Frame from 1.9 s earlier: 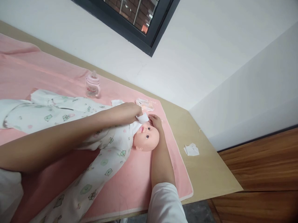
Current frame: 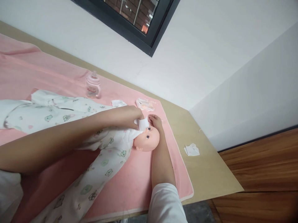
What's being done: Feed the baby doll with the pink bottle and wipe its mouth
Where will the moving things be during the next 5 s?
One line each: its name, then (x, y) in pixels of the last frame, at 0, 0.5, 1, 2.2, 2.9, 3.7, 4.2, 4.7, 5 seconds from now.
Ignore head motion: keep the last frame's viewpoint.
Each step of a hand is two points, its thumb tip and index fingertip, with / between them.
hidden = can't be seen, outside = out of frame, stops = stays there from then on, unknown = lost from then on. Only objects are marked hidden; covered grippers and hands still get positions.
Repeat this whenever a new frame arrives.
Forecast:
white folded wipe: (143, 124) (141, 123) (141, 123) (143, 119) (145, 118) (145, 124) (145, 121) (143, 118) (140, 104)
left hand: (136, 127)/(134, 126) (135, 127)/(131, 123) (134, 125)/(132, 120) (137, 122)/(134, 119) (139, 121)/(135, 120) (140, 126)/(138, 128) (141, 124)/(138, 126) (137, 119)/(134, 121) (138, 108)/(134, 108)

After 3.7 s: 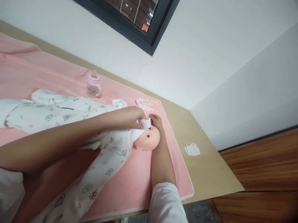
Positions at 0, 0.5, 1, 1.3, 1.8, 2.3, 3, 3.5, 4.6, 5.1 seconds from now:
white folded wipe: (146, 124) (146, 121) (143, 117) (140, 104) (138, 98) (135, 94) (148, 106) (155, 109) (146, 103) (146, 103)
pink baby bottle: (94, 85) (94, 85) (94, 85) (94, 85) (94, 85) (94, 85) (94, 85) (94, 85) (84, 79) (87, 76)
left hand: (140, 126)/(139, 128) (141, 123)/(139, 125) (137, 119)/(134, 121) (138, 107)/(135, 108) (134, 101)/(131, 104) (133, 99)/(133, 100) (103, 71)/(100, 72) (97, 74)/(84, 72) (95, 87)/(94, 84) unknown
right hand: (150, 116)/(150, 115) (150, 116)/(149, 114) (150, 116)/(150, 114) (150, 116)/(150, 115) (158, 102)/(158, 95) (141, 99)/(145, 82) (157, 102)/(160, 92) (158, 105)/(157, 101) (159, 116)/(162, 111) unknown

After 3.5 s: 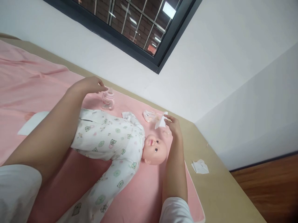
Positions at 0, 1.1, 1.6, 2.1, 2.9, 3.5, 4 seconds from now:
white folded wipe: (161, 121) (152, 115) stops
pink baby bottle: (108, 100) (108, 99) (110, 96) (112, 94) (150, 111) (149, 115) (156, 117)
clear bottle cap: (166, 133) (164, 130) (165, 131) (166, 133) (179, 113) (162, 110) (167, 110)
left hand: (114, 92)/(103, 90) (110, 101)/(109, 99) unknown
right hand: (165, 118)/(164, 114) (164, 129)/(168, 124) unknown

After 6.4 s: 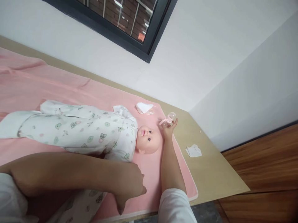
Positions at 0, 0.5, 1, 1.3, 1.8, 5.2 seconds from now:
left hand: (121, 210)/(137, 191) (127, 205)/(139, 194) unknown
right hand: (162, 123)/(178, 118) (169, 129)/(174, 125) (168, 130)/(167, 127) (167, 131)/(166, 127) (167, 130)/(166, 128) (168, 116)/(174, 112)

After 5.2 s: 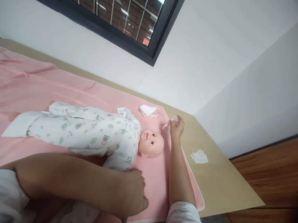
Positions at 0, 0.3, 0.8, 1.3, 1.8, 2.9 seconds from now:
pink baby bottle: (170, 123) (169, 113) (144, 112) (141, 112) (139, 111) (137, 112)
clear bottle cap: (176, 120) (178, 112) (160, 111) (155, 111) (154, 112) (152, 112)
right hand: (172, 119)/(177, 115) (173, 112)/(180, 106) (151, 119)/(161, 99) (145, 117)/(155, 101) (145, 117)/(151, 102) (144, 117)/(149, 104)

